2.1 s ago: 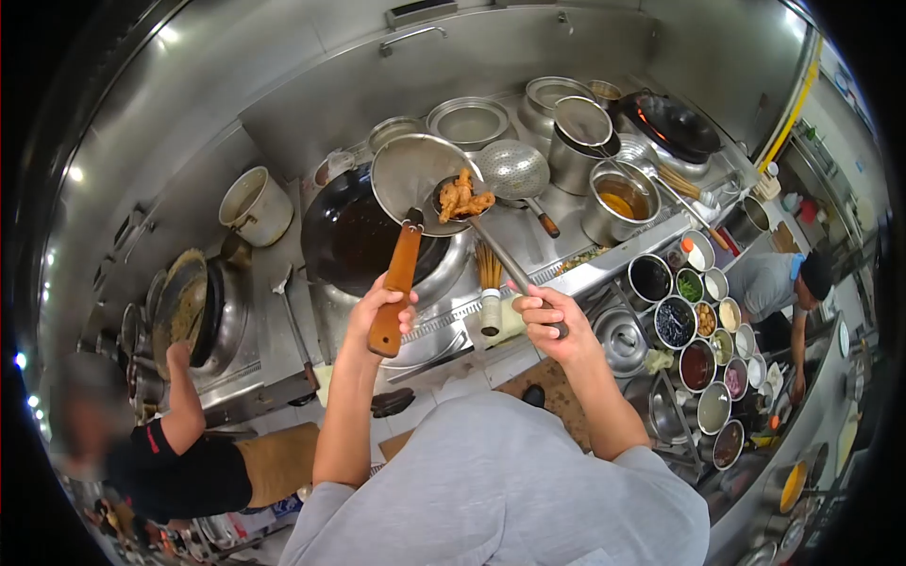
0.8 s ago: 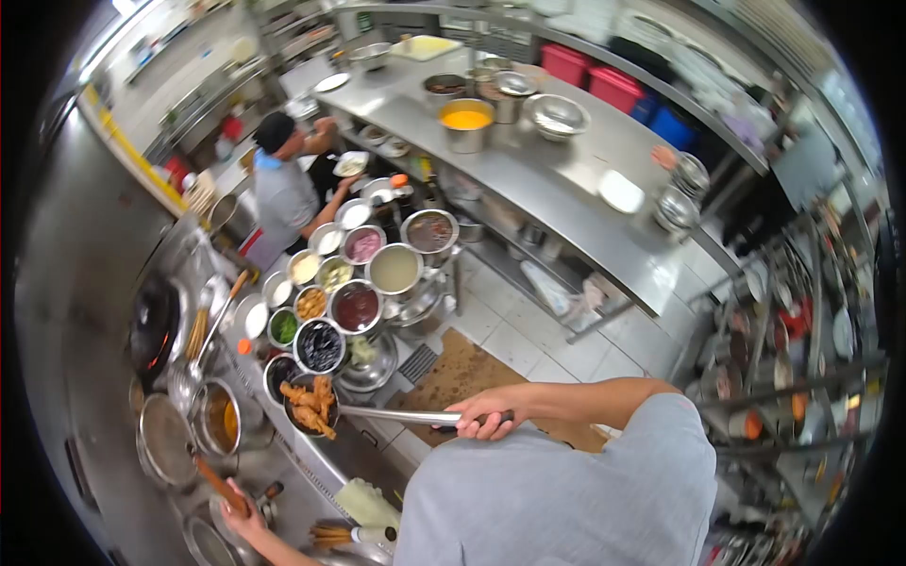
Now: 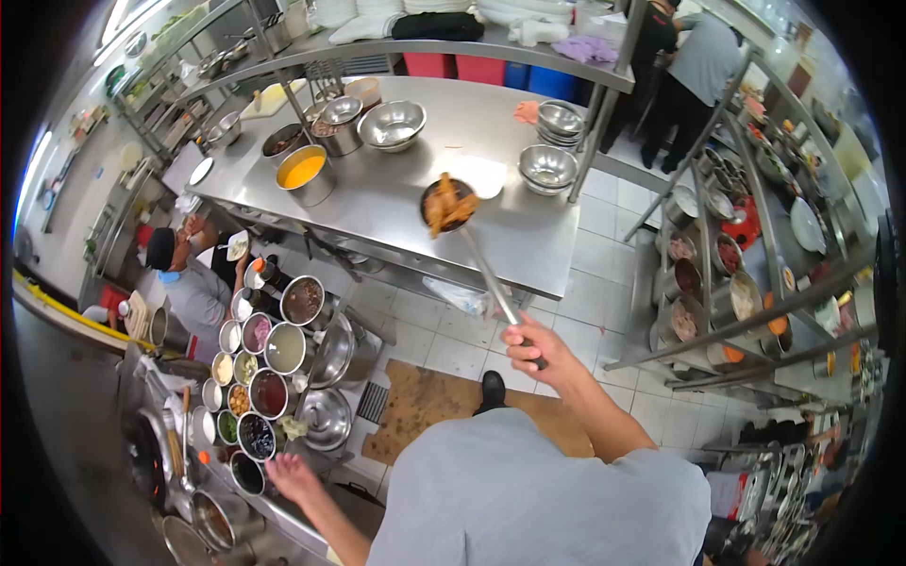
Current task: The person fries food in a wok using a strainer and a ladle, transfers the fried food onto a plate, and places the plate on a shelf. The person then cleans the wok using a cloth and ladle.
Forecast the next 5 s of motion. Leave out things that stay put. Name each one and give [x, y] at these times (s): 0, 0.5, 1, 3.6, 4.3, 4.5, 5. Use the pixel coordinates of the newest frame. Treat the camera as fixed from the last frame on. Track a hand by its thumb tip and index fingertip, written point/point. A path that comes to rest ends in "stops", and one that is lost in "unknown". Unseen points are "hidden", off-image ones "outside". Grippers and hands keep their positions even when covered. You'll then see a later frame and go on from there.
long steel ladle: [480, 263] [517, 202] [441, 176] hidden hidden hidden hidden
fried chicken pieces: [447, 205] [490, 156] [456, 163] [480, 182] [647, 242] [741, 229] [816, 216]
white square plate: [481, 177] [481, 177] [481, 177] [482, 181] [650, 242] [742, 230] [811, 219]
left hand: [268, 460]/[270, 454] [382, 319]/[373, 305] [419, 303]/[415, 278] [323, 400]/[314, 389] [464, 215]/[461, 200] [470, 216]/[467, 202] [473, 215]/[471, 201]
right hand: [513, 325]/[503, 312] [525, 254]/[531, 238] [483, 255]/[471, 243] [501, 195]/[504, 191] [670, 274]/[668, 267] [752, 260]/[749, 257] [818, 227]/[813, 229]

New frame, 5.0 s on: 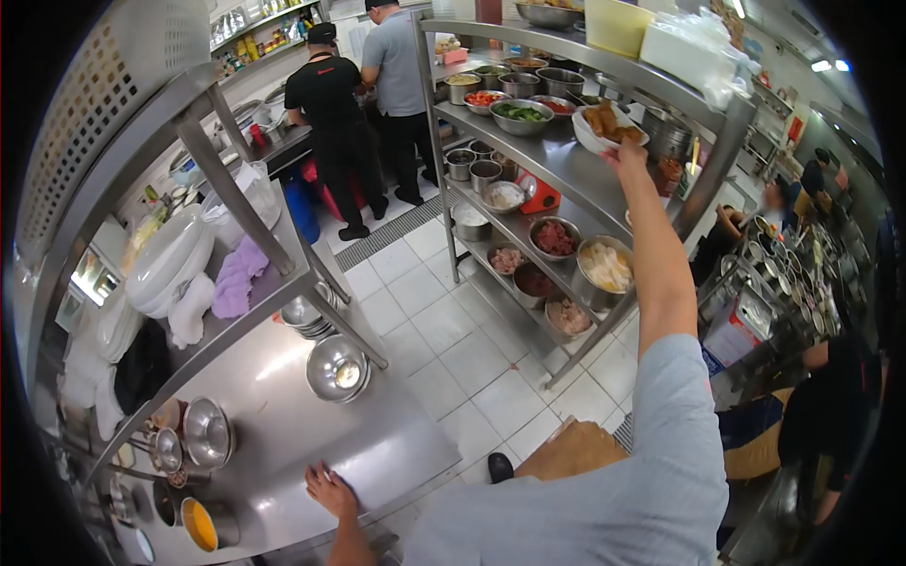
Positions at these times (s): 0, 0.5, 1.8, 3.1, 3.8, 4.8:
fried chicken pieces: [610, 125] [606, 117] [617, 177] stops
white square plate: [607, 133] [605, 125] [614, 178] stops
left hand: [332, 471]/[319, 461] [332, 469]/[318, 460] [333, 470]/[320, 462] [333, 470]/[319, 461] [332, 469]/[318, 459] outside
right hand: [621, 132]/[616, 137] [620, 123]/[621, 124] [638, 207]/[651, 201] [663, 202]/[653, 204] [709, 195]/[710, 188] outside

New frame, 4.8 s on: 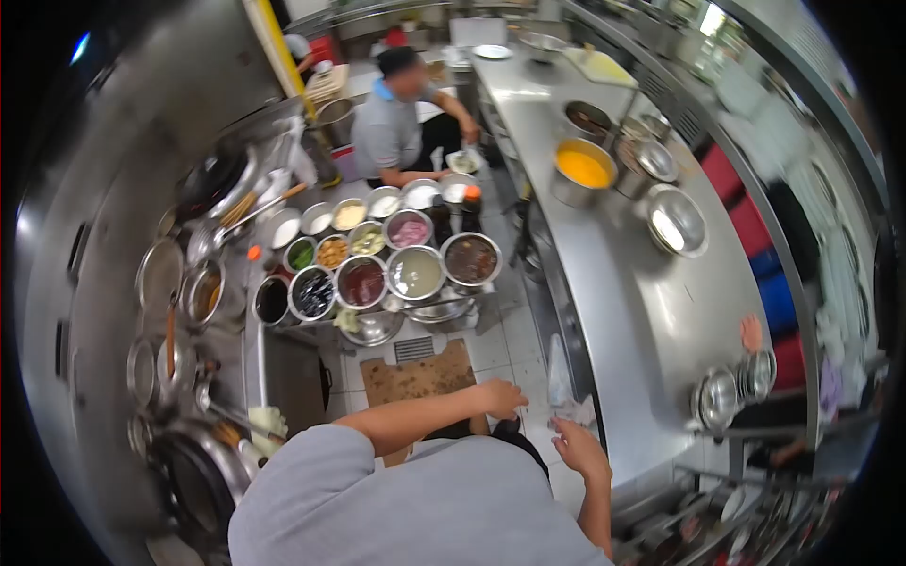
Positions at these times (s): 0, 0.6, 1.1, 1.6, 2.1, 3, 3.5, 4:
white cloth: hidden hidden hidden hidden hidden [832, 333] [830, 326] [821, 426]
left hand: [514, 418]/[525, 404] [395, 445]/[386, 423] [280, 510]/[263, 493] outside outside [828, 351]/[850, 329] [829, 341]/[846, 318] [829, 448]/[833, 455]
right hand: [555, 437]/[555, 417] [428, 351]/[411, 340] [304, 459]/[291, 455] [250, 488]/[246, 492] [334, 548]/[340, 561] [488, 545]/[501, 548] [479, 535]/[491, 539] [485, 542]/[495, 547]

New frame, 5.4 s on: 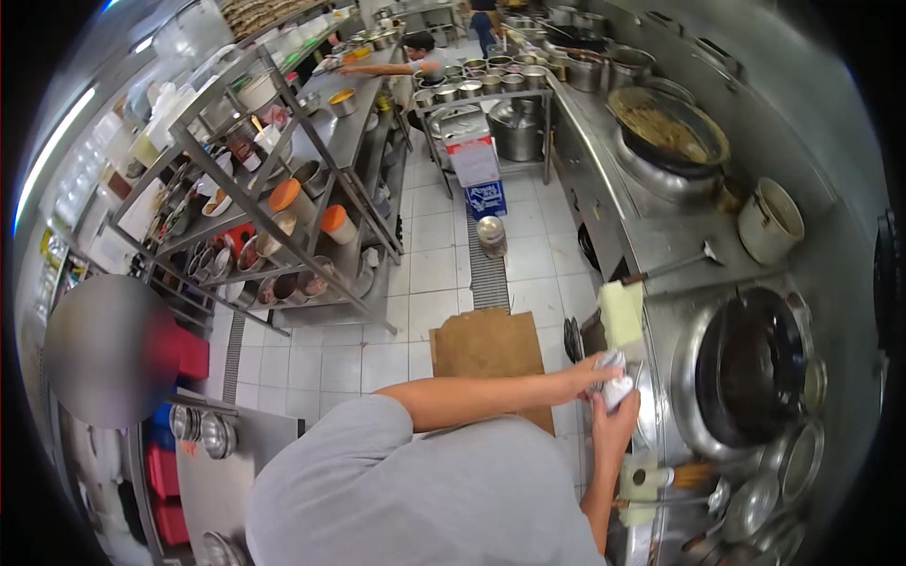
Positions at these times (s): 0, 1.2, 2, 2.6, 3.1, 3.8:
long steel ladle: [679, 501] [679, 501] [715, 507] [815, 414] [814, 447] hidden
white cloth: [613, 381] [644, 346] [725, 297] [709, 348] [749, 365] outside
black wok: [752, 368] [752, 368] [756, 370] [759, 370] [778, 389] hidden
left hand: [616, 358]/[619, 357] [659, 338]/[659, 346] [731, 304]/[727, 305] [721, 352]/[720, 351] [758, 367]/[759, 363] outside
right hand: [598, 395]/[623, 378] [679, 440]/[695, 434] [678, 508]/[675, 508] [814, 449]/[824, 437] [803, 490]/[819, 475] unknown

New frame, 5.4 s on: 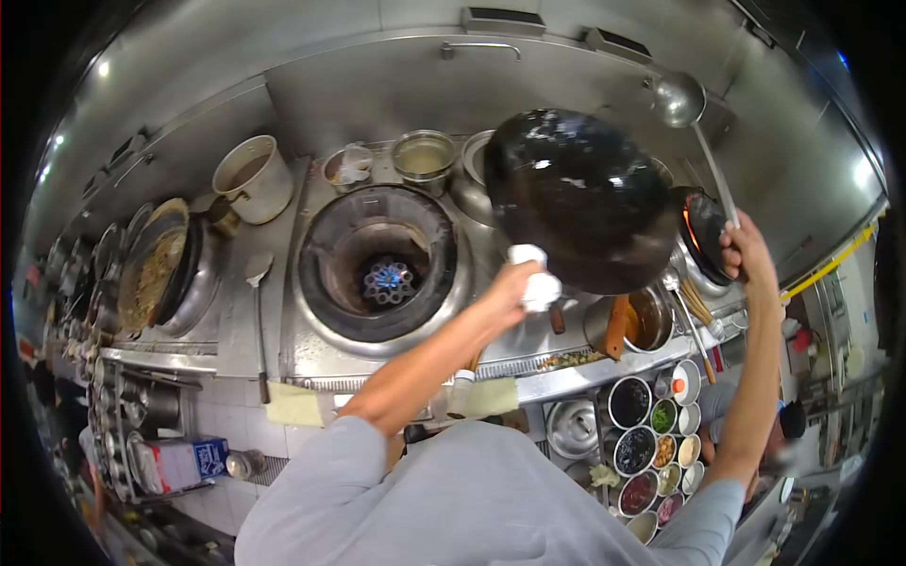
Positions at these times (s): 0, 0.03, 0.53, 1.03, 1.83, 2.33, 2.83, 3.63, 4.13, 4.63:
long steel ladle: [709, 163] [699, 169] [544, 220] [505, 206] [445, 331] [394, 330] hidden hidden hidden hidden
white cloth: [535, 279] [511, 283] [341, 370] [359, 343] [343, 481] [305, 551] outside outside outside outside
black wok: [580, 201] [555, 203] [353, 281] [365, 259] [354, 282] [354, 282] hidden hidden hidden hidden
left hand: [544, 262]/[546, 266] [519, 265]/[521, 268] [342, 355]/[343, 359] [352, 326]/[361, 329] [337, 472]/[346, 463] [292, 546]/[296, 531] outside outside outside outside
right hand: [729, 221]/[727, 205] [721, 226]/[715, 213] [547, 250]/[549, 247] [517, 212]/[520, 216] [487, 340]/[470, 348] [432, 381]/[429, 357] [280, 437]/[256, 427] outside outside outside

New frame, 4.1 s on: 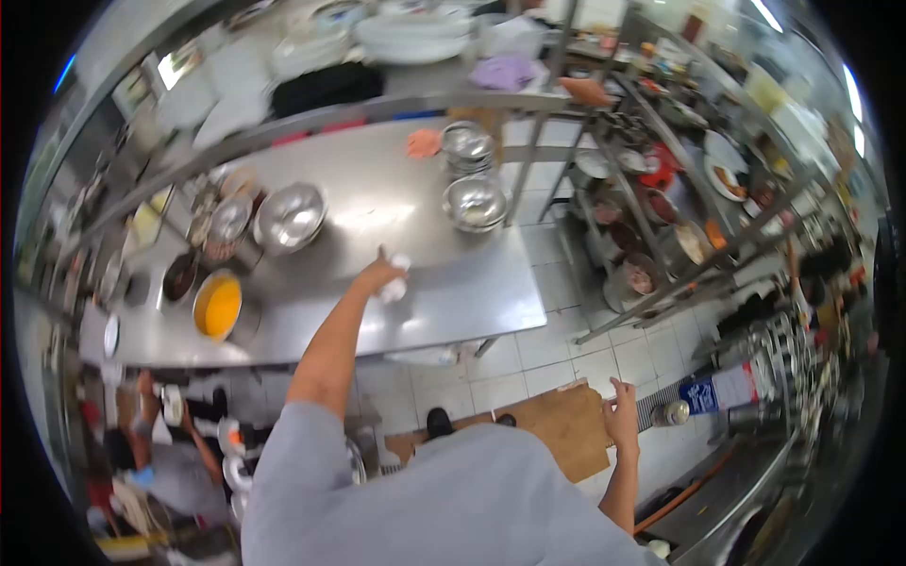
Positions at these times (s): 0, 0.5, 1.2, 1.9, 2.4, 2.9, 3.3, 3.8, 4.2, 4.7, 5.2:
white cloth: [394, 277] [387, 288] [388, 288] [392, 289] [394, 290] [429, 299] [433, 297] [458, 304] [525, 323] [543, 438] hidden
left hand: [406, 274]/[372, 245] [403, 281]/[393, 273] [402, 277]/[397, 277] [408, 278]/[403, 279] [410, 278]/[399, 272] [432, 300]/[425, 283] [434, 302]/[427, 283] [469, 295]/[456, 280] [535, 324]/[537, 317] [546, 447]/[552, 432] [527, 452]/[532, 440]
right hand: [607, 402]/[611, 376] [599, 385]/[602, 362] [607, 394]/[610, 371] [601, 393]/[605, 370] [598, 384]/[600, 366] [550, 463]/[548, 456] [561, 456]/[562, 448] [588, 448]/[589, 438] [564, 489]/[570, 480] [607, 565]/[624, 559] outside

